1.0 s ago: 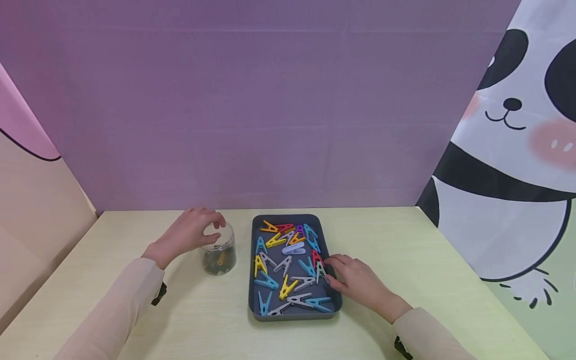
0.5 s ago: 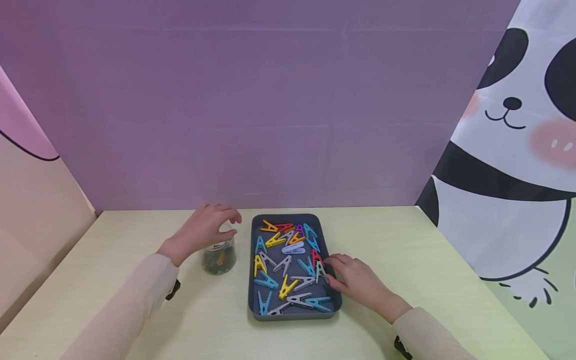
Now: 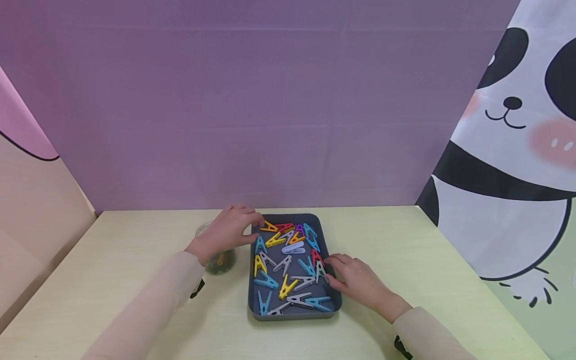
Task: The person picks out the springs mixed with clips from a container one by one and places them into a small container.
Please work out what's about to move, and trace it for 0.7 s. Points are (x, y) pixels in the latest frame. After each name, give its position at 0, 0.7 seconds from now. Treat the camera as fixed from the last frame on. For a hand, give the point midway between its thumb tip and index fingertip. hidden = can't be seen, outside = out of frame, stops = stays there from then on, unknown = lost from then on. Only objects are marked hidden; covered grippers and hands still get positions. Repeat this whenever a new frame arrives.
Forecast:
left hand: (274, 230) (292, 232)

